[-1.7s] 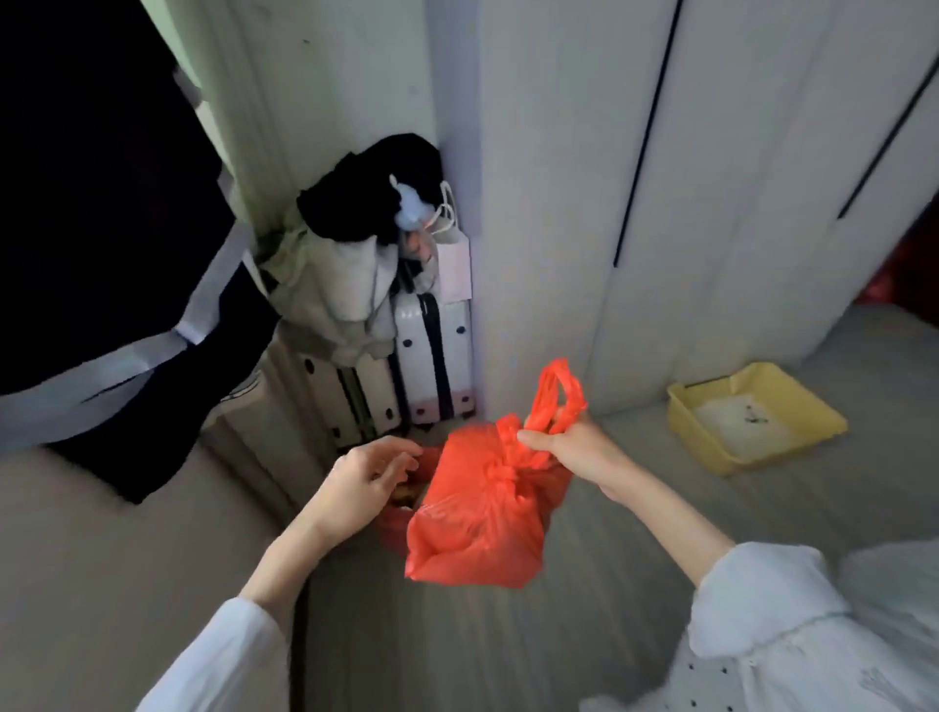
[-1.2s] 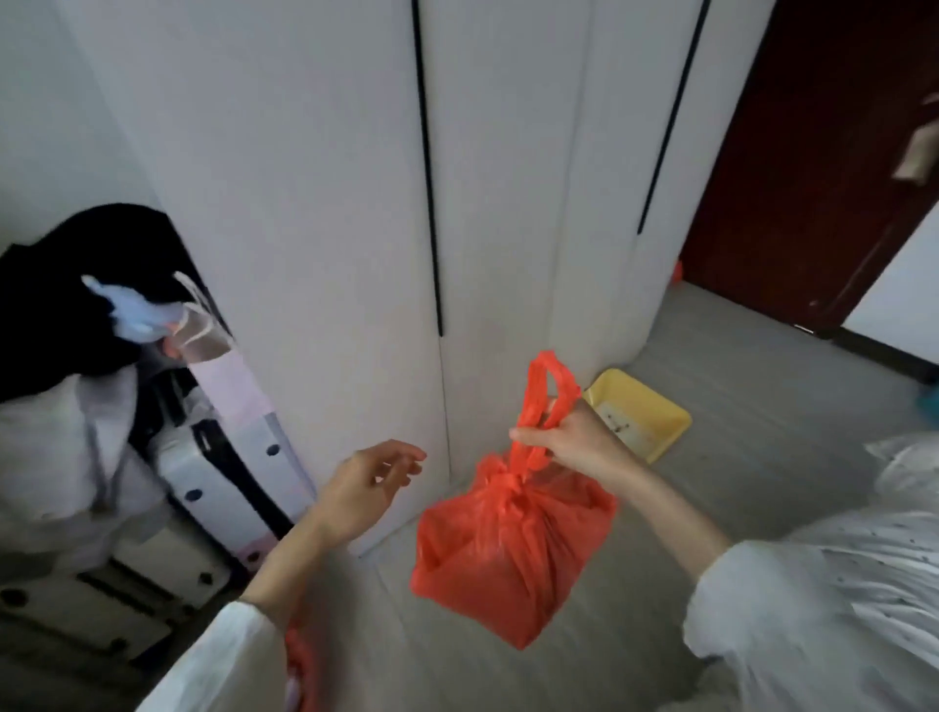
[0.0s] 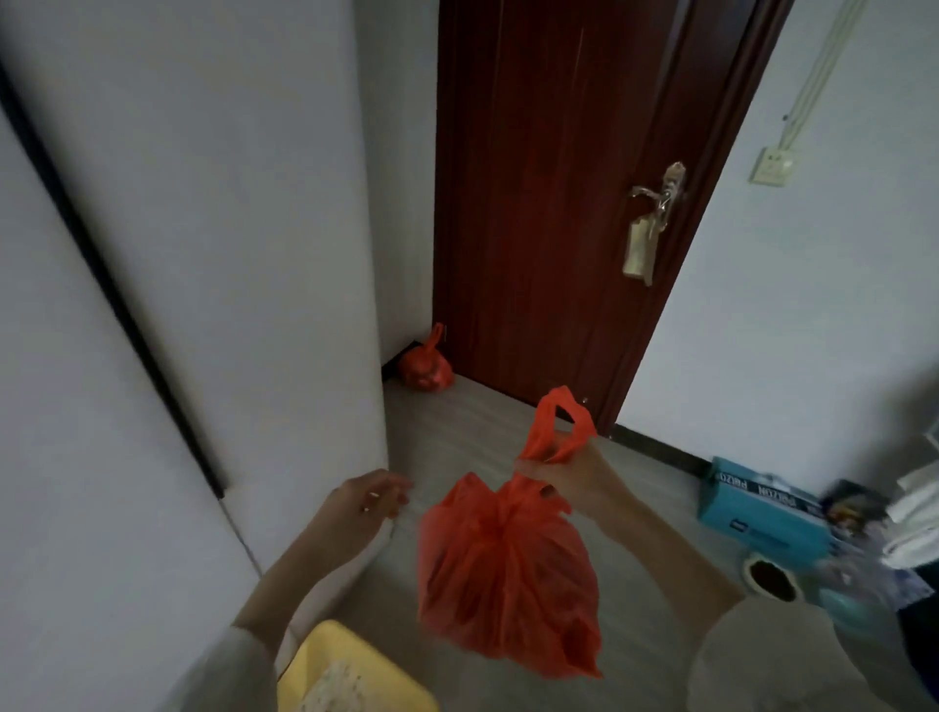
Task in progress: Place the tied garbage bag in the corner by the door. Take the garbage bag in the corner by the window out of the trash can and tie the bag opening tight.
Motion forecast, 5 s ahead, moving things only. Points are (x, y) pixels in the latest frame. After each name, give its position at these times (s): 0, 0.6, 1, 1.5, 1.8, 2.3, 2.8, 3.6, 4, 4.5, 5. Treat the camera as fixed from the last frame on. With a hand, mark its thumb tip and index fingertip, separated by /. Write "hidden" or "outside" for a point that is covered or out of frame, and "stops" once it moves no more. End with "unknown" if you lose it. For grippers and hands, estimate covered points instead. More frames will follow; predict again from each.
red plastic garbage bag: (508, 573) (534, 404) (479, 355) (425, 374) (406, 396) (400, 403) (399, 403) (399, 403) hidden hidden hidden
left hand: (390, 483)/(410, 480) (476, 325)/(485, 321) (453, 283)/(457, 280) (402, 318)/(406, 313) (391, 343)/(393, 344) (390, 364)/(392, 361) (381, 285)/(379, 293) (455, 272)/(449, 271) (475, 341)/(464, 335) (277, 598)/(276, 564) unknown
right hand: (515, 465)/(523, 456) (534, 303)/(538, 296) (479, 275)/(478, 273) (417, 302)/(427, 303) (402, 336)/(406, 342) (397, 347)/(399, 353) (393, 275)/(391, 281) (444, 246)/(442, 258) (441, 296)/(441, 313) (231, 468)/(228, 503) unknown

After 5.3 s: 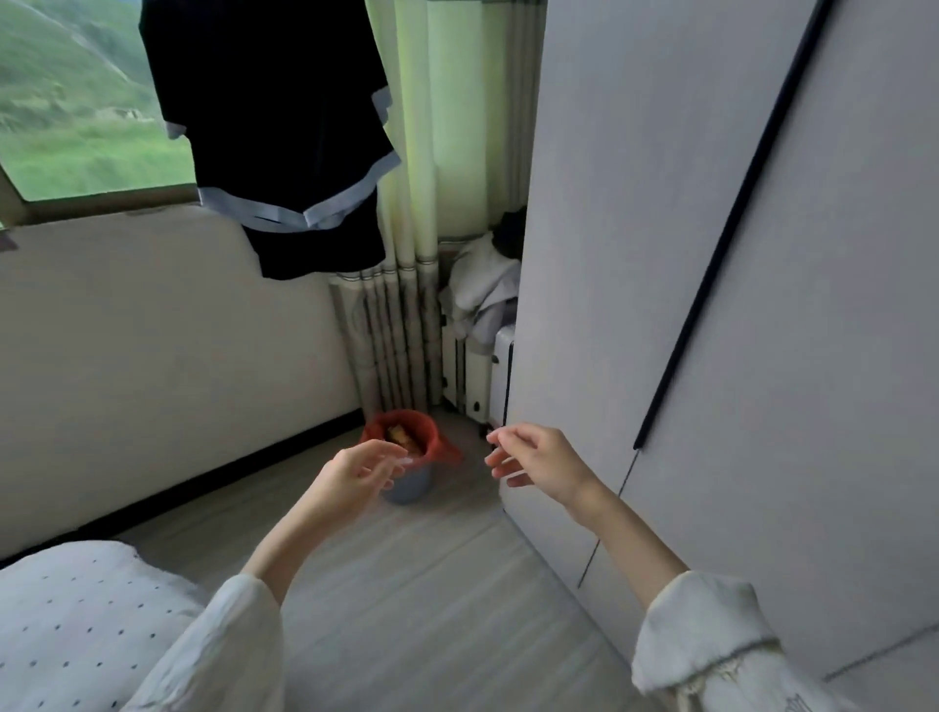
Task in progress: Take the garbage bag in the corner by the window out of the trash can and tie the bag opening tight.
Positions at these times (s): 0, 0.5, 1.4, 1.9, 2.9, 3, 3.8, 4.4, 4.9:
left hand: (390, 460)/(410, 460) (364, 370)/(376, 369) (367, 445)/(360, 447) (363, 434)/(364, 431) (351, 440)/(359, 442) (351, 432)/(358, 433) (353, 400)/(350, 403) (387, 427)/(370, 407) (368, 415)/(370, 413)
right hand: (501, 432)/(484, 442) (428, 355)/(420, 362) (432, 443)/(442, 453) (443, 423)/(447, 423) (418, 402)/(414, 401) (419, 401)/(415, 407) (420, 397)/(416, 396) (412, 411)/(419, 406) (412, 423)/(404, 424)

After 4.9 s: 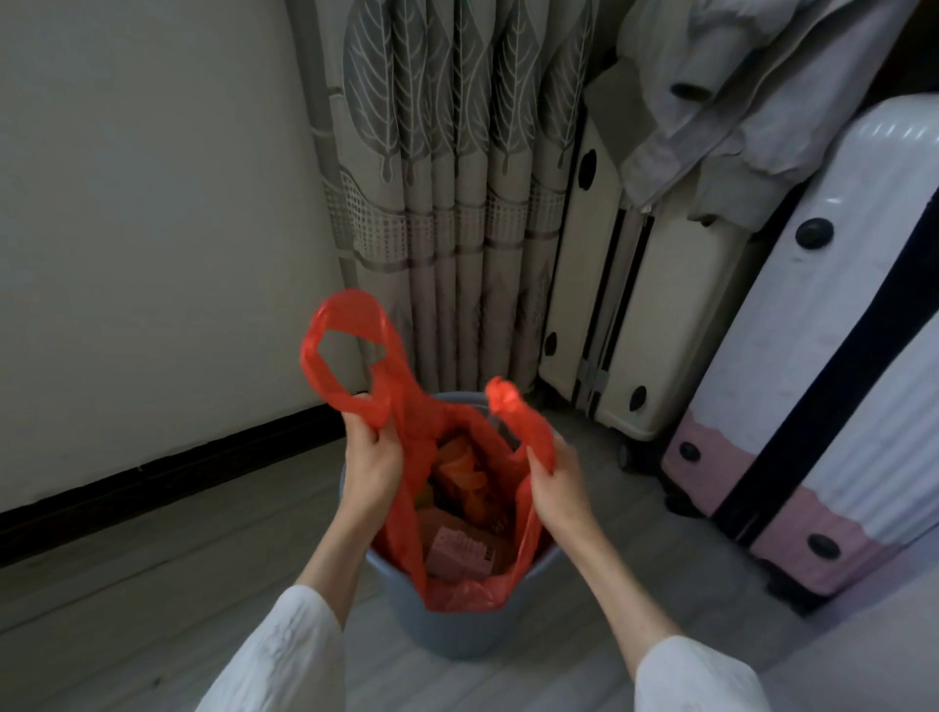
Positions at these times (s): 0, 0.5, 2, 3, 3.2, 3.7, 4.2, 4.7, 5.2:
red plastic garbage bag: (464, 499) (468, 491) (451, 504) (460, 497) (461, 501) (458, 512) (452, 518) (451, 527) (447, 528)
left hand: (386, 403)/(391, 394) (355, 392)/(385, 411) (367, 544)/(377, 533) (400, 409)/(419, 411) (359, 393)/(385, 406) (412, 414)/(402, 423) (430, 418)/(438, 440) (473, 483)/(480, 474) (430, 456)/(439, 456)
right hand: (529, 437)/(509, 441) (574, 418)/(549, 437) (510, 586)/(507, 590) (538, 415)/(516, 431) (581, 407)/(536, 441) (547, 432)/(548, 428) (494, 475)/(488, 477) (515, 418)/(483, 434) (488, 488)/(475, 485)

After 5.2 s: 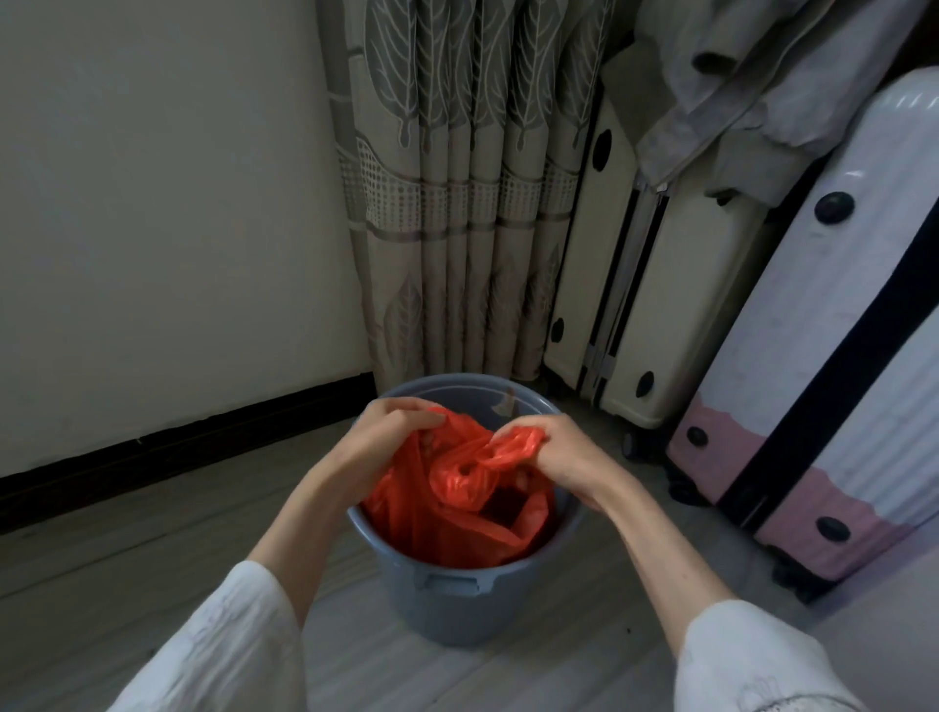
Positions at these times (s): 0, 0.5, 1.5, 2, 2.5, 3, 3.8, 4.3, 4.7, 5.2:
red plastic garbage bag: (459, 492) (463, 496) (461, 473) (433, 304) (77, 410) (281, 606) (245, 636) (247, 673) (241, 678) (234, 689)
left hand: (443, 420)/(453, 420) (443, 406)/(456, 401) (455, 309)/(470, 313) outside outside (281, 424)/(286, 423) (112, 542)/(123, 532) (103, 563)/(116, 560) (195, 589)/(193, 578) (139, 592)/(170, 591)
right hand: (501, 455)/(490, 449) (497, 423)/(489, 405) (530, 316)/(502, 331) outside (216, 20)/(130, 46) (374, 372)/(344, 405) (319, 514)/(328, 547) (381, 614)/(367, 625) (365, 596)/(326, 631) (294, 579)/(291, 586)

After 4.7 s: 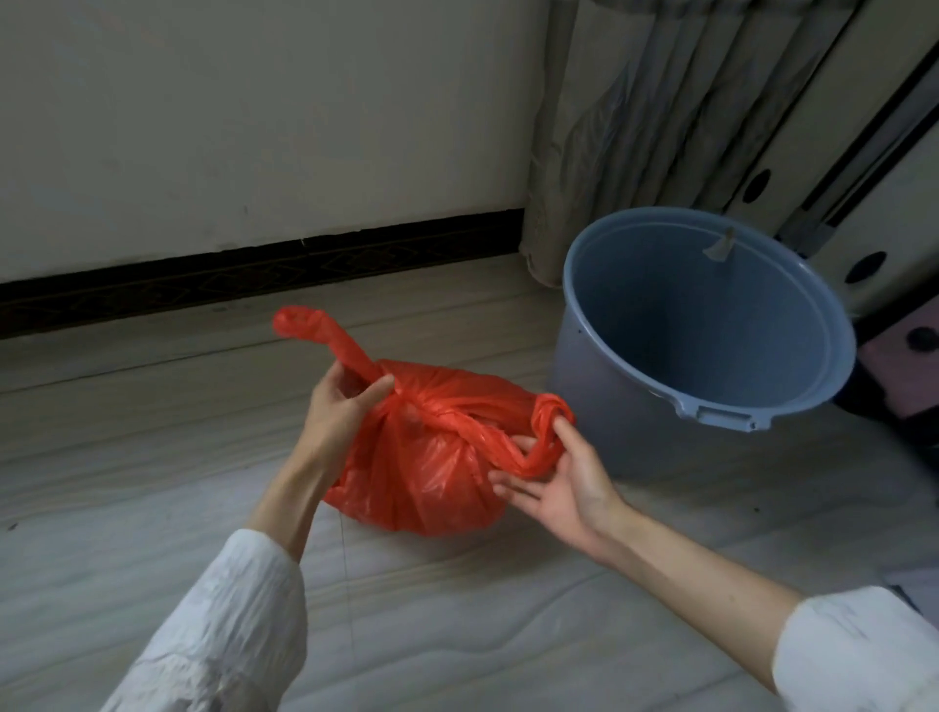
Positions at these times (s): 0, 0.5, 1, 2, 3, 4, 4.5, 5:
red plastic garbage bag: (430, 452) (429, 458) (429, 471) (438, 487) (431, 488) (423, 487) (440, 499) (441, 500)
left hand: (390, 373)/(383, 365) (350, 362)/(376, 368) (365, 369)/(384, 378) (378, 339)/(391, 350) (403, 381)/(401, 404) (433, 431)/(431, 422) (455, 427)/(449, 428) (443, 398)/(443, 400)
right hand: (544, 413)/(500, 435) (476, 384)/(477, 389) (469, 367)/(458, 390) (439, 375)/(430, 383) (453, 367)/(449, 400) (445, 441)/(444, 424) (460, 411)/(445, 408) (449, 413)/(444, 396)

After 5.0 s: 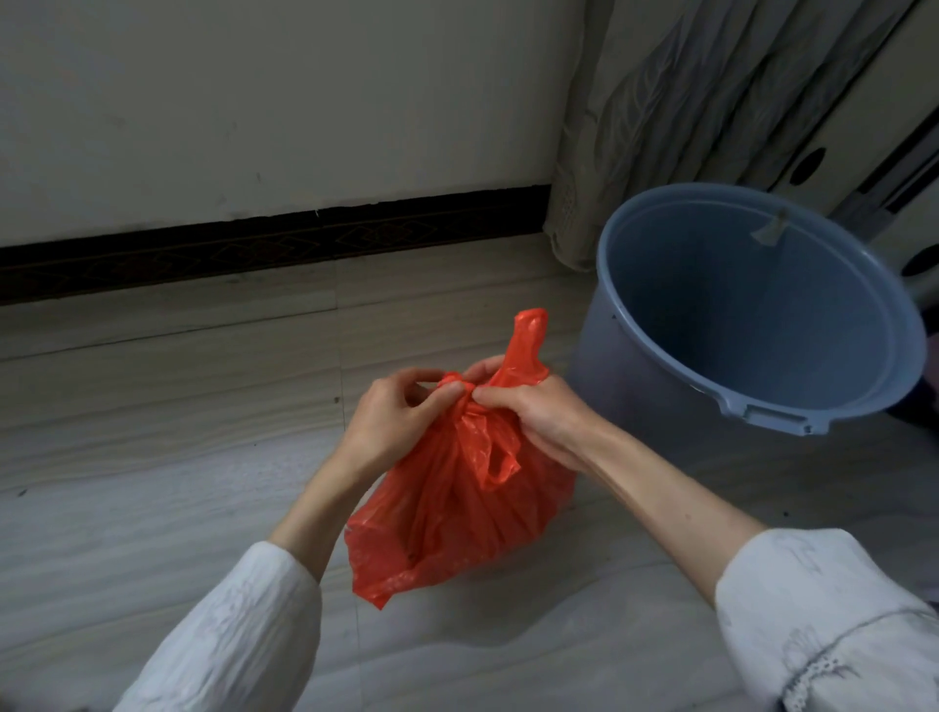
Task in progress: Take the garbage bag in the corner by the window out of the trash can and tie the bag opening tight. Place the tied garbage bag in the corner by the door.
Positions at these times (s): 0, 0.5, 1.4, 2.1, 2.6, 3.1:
red plastic garbage bag: (455, 492) (459, 480) (633, 681) hidden hidden hidden
left hand: (461, 383)/(460, 385) (439, 392)/(434, 402) (459, 373)/(449, 395) unknown
right hand: (467, 399)/(462, 380) (502, 416)/(511, 415) (610, 371)/(663, 327) unknown

